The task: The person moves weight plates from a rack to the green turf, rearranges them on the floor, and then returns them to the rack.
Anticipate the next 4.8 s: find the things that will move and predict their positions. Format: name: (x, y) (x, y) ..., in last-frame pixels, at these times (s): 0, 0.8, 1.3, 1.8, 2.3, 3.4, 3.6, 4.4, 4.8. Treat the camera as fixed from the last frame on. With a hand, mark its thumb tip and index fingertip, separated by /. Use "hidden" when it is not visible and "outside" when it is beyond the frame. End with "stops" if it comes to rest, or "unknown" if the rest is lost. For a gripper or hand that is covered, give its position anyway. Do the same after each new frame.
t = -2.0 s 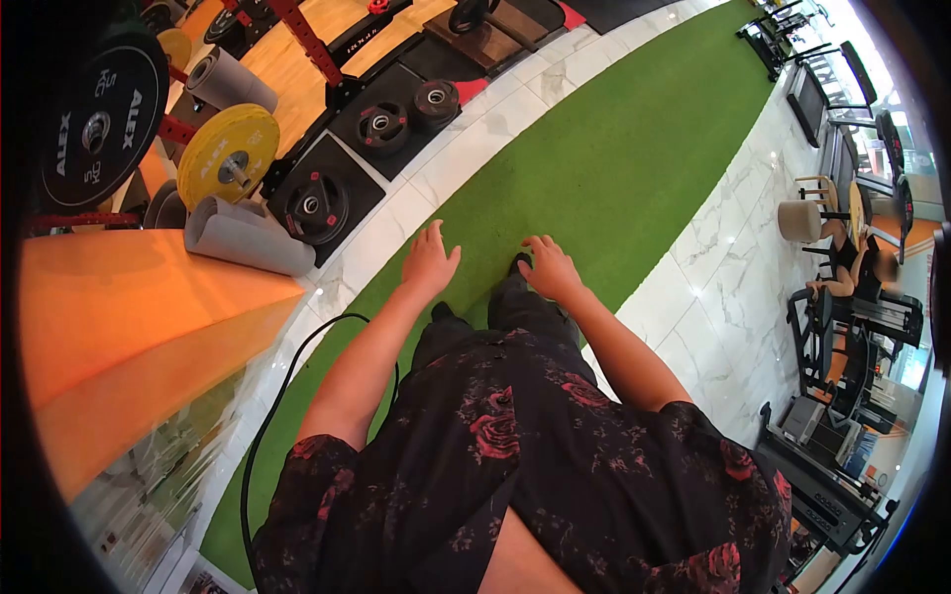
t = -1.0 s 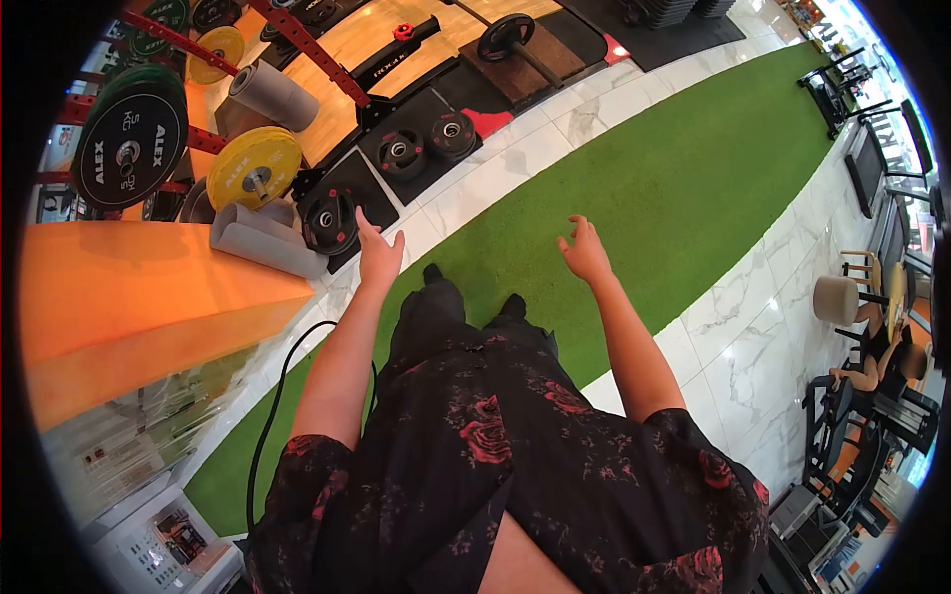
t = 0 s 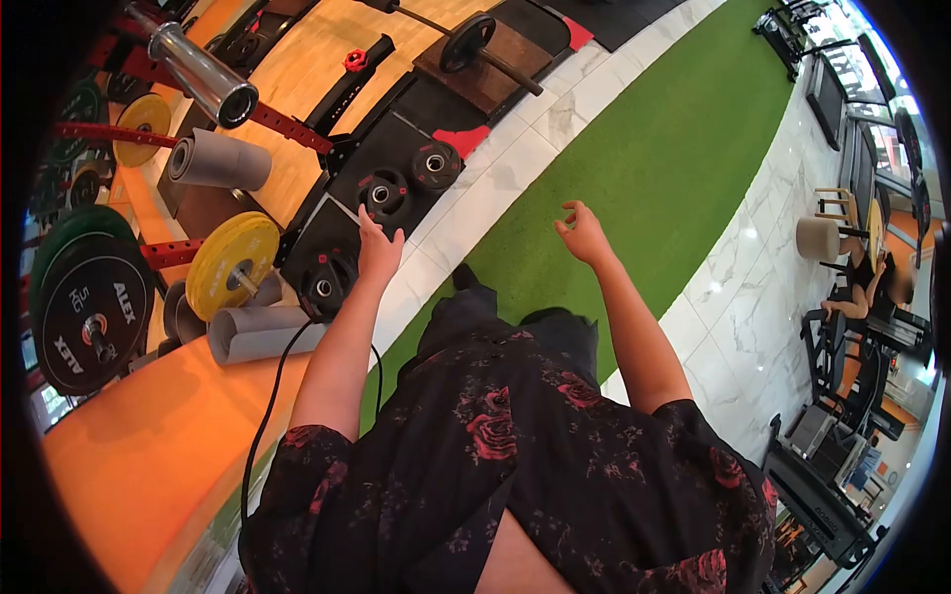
left hand: (398, 229)/(360, 204) (417, 206)/(375, 191) (449, 172)/(402, 163) (456, 167)/(408, 157) (433, 155)/(393, 145) (412, 102)/(377, 86) (417, 101)/(383, 85) (422, 156)/(400, 147) (427, 168)/(406, 158)
right hand: (555, 223)/(567, 206) (569, 166)/(573, 150) (603, 145)/(605, 133) (600, 144)/(601, 134) (587, 144)/(591, 136) (575, 101)/(584, 95) (560, 101)/(569, 94) (483, 153)/(490, 135) (457, 166)/(466, 147)

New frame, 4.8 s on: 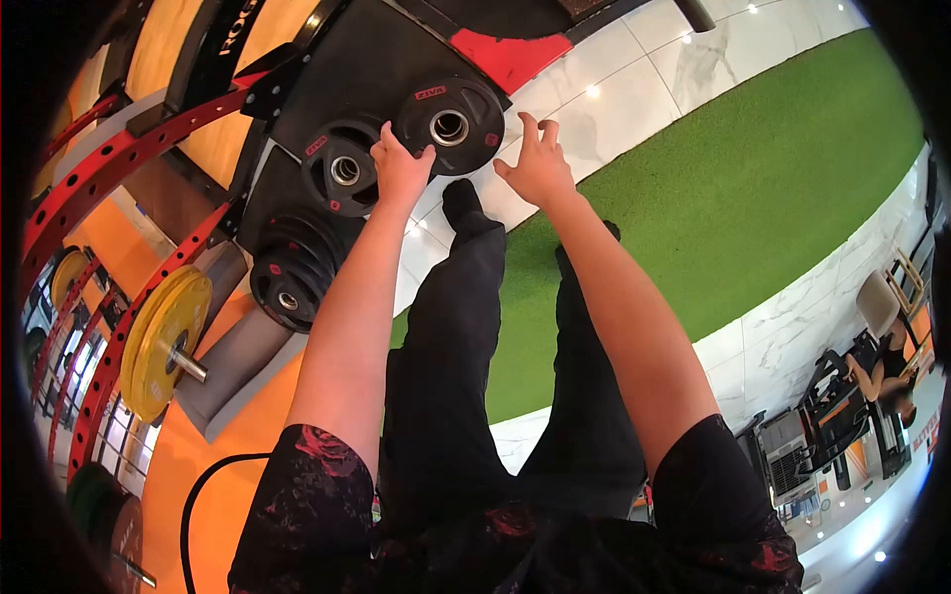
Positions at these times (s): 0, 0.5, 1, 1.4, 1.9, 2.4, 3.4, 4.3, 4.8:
small black weight plate: (449, 128) (448, 126) (449, 126) (473, 139) (579, 212) (649, 270) (661, 255) (697, 312) (697, 312)
left hand: (431, 146)/(384, 120) (448, 137)/(395, 111) (445, 130)/(396, 113) (466, 143)/(421, 115) (578, 213)/(557, 177) (655, 271)/(655, 241) (654, 246)/(657, 231) (683, 263)/(693, 248) (603, 123)/(601, 104)
right hand: (498, 165)/(525, 116) (461, 143)/(501, 92) (457, 133)/(501, 93) (486, 149)/(528, 123) (585, 223)/(627, 210) (655, 276)/(677, 277) (649, 255)/(676, 250) (688, 291)/(706, 295) (667, 170)/(686, 153)

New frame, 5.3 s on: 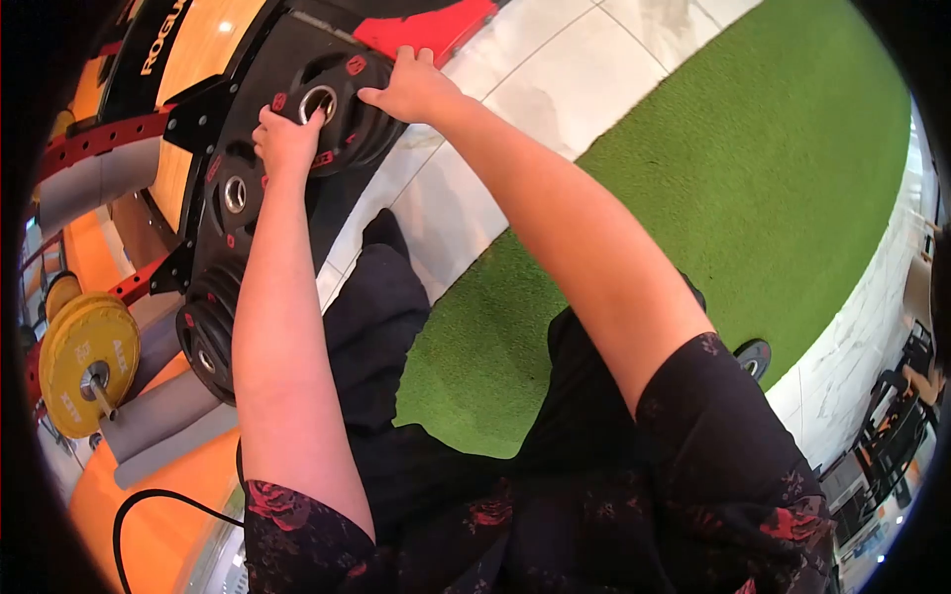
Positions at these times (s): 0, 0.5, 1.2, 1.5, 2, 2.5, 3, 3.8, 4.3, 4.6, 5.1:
black tri-grip weight plate: (319, 108) (339, 102) (710, 261) (715, 321) (719, 326) (754, 319) (770, 311) stops
black tri-grip weight plate: hidden hidden (351, 112) (351, 112) (351, 112) (351, 112) (351, 112) (321, 111) (324, 112) (388, 80) (713, 170)
left hand: (320, 111)/(260, 107) (331, 106)/(268, 115) (701, 254)/(696, 211) (711, 314)/(723, 278) (687, 324)/(700, 287) (729, 310)/(748, 282) (734, 213)/(734, 187) (310, 120)/(262, 113) (324, 117)/(273, 128) (375, 86)/(310, 76) (707, 166)/(672, 105)
right hand: (358, 101)/(406, 57) (348, 106)/(406, 50) (709, 268)/(736, 271) (711, 328)/(730, 338) (680, 342)/(728, 339) (720, 326)/(759, 330) (752, 278)/(782, 279) (362, 96)/(397, 48) (330, 110)/(375, 51) (396, 87)/(456, 34) (720, 180)/(760, 182)

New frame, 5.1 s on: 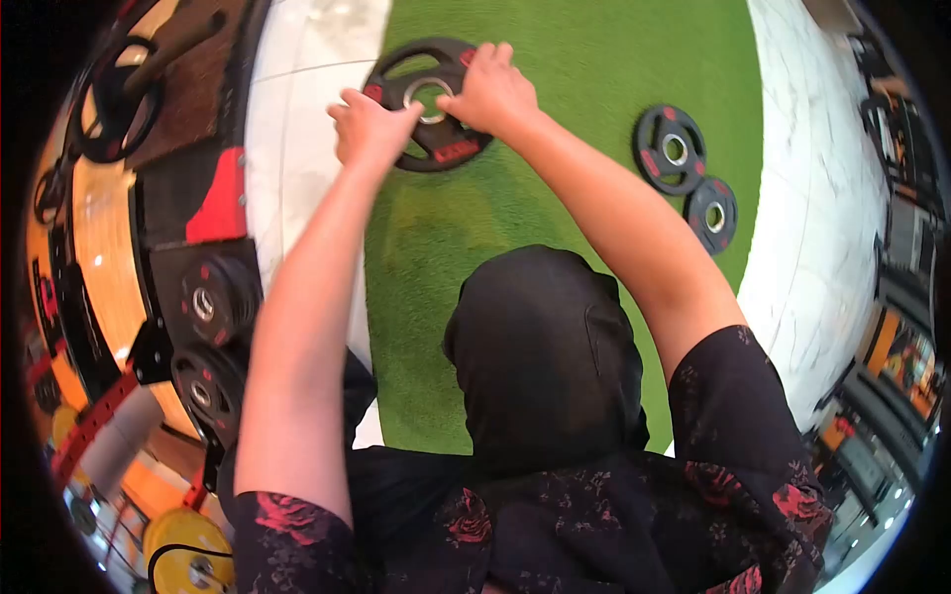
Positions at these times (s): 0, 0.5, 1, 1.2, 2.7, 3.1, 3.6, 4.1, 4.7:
black tri-grip weight plate: (429, 102) (562, 179) (572, 142) (571, 141) (631, 60) stops
small black weight plate: (205, 304) (205, 304) (205, 304) (205, 304) (205, 304) (202, 307) (205, 305) (234, 184) (526, 161)
left hand: (419, 106)/(350, 101) (557, 183)/(511, 150) (498, 162)/(481, 143) (531, 160)/(517, 131) (173, 248)/(163, 237) (202, 318)/(179, 328) (206, 310)/(187, 330) (224, 192)/(186, 204) (517, 165)/(472, 136)
right hand: (442, 103)/(489, 58) (578, 185)/(616, 164) (537, 188)/(543, 138) (536, 184)/(549, 133) (279, 150)/(270, 120) (209, 301)/(195, 263) (204, 307)/(200, 258) (241, 185)/(270, 118) (538, 167)/(576, 139)

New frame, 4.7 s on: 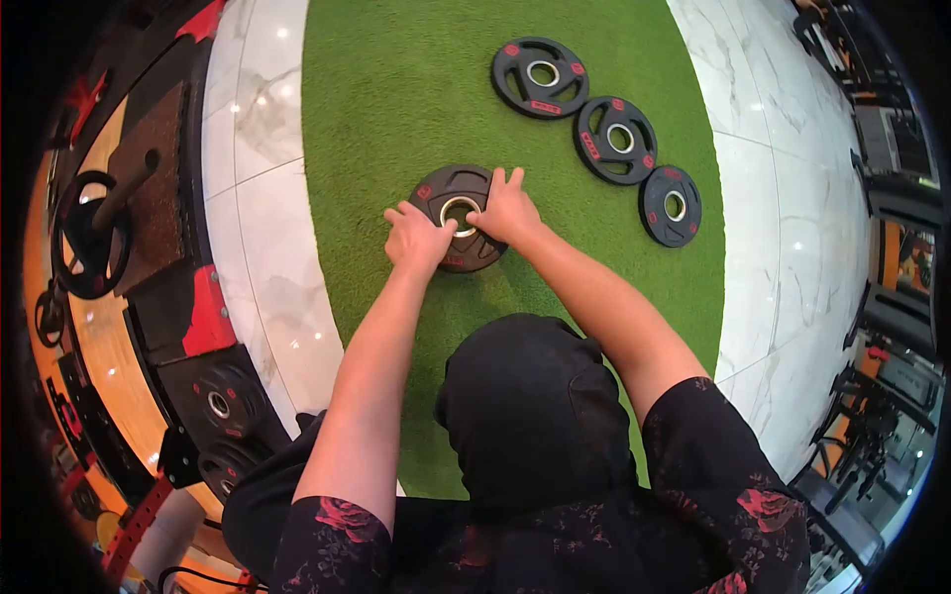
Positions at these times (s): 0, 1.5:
small black weight plate: (459, 217) (593, 192)
left hand: (450, 225)/(402, 208) (561, 226)/(561, 174)
right hand: (470, 220)/(501, 179) (582, 242)/(612, 194)

